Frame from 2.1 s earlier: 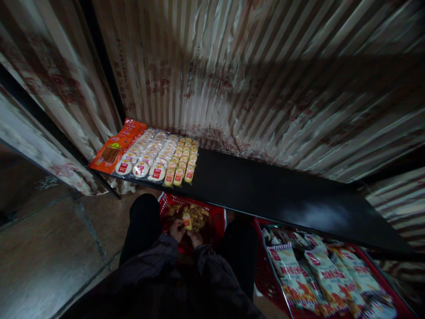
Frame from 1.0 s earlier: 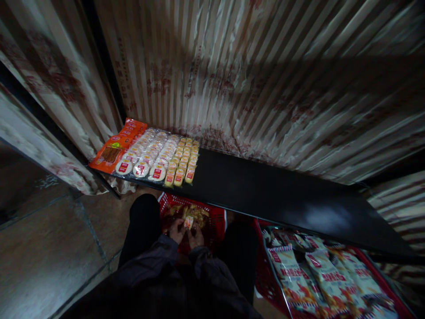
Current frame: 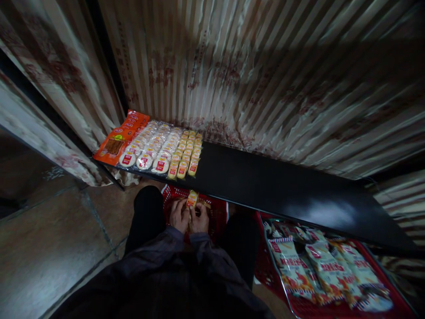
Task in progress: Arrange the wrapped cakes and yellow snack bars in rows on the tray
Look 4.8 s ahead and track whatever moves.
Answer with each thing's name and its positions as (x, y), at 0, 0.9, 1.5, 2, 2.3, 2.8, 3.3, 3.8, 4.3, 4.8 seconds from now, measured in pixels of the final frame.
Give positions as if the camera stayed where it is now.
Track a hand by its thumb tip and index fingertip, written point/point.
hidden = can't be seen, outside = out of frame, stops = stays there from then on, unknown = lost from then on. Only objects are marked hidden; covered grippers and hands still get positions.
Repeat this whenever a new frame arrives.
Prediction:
yellow wrapped snack bar: (192, 199) (195, 183) (195, 175) (194, 173) stops
left hand: (185, 208)/(187, 201) (187, 196)/(190, 187) (189, 187)/(192, 178) (188, 187)/(191, 176) (188, 188)/(191, 176) (187, 188)/(191, 176) (189, 191)/(191, 176) (189, 191)/(193, 176) (188, 191)/(193, 177) (187, 194)/(192, 180)
right hand: (192, 206)/(194, 206) (195, 191)/(197, 188) (196, 181)/(197, 179) (195, 179)/(196, 178) (195, 178)/(196, 177) (193, 178)/(195, 177) (197, 176)/(198, 176) (196, 174)/(197, 169) (196, 174)/(196, 170) (197, 178)/(198, 174)

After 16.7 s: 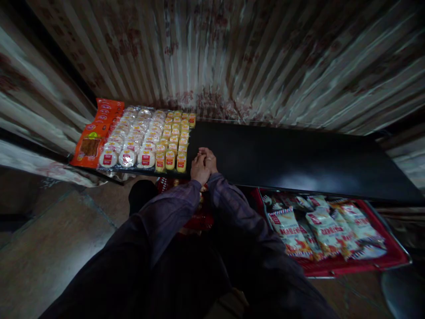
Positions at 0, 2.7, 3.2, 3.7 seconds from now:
yellow wrapped snack bar: hidden (182, 203) (186, 199) (194, 194)

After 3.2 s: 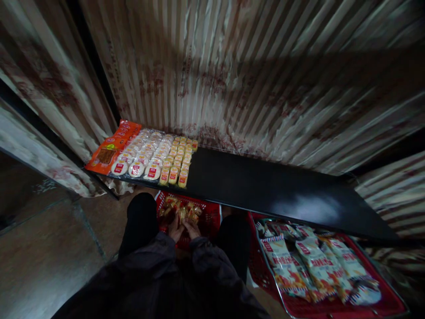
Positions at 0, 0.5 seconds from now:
yellow wrapped snack bar: (182, 215) (190, 211)
left hand: (185, 225)/(182, 216) (190, 220)/(190, 210)

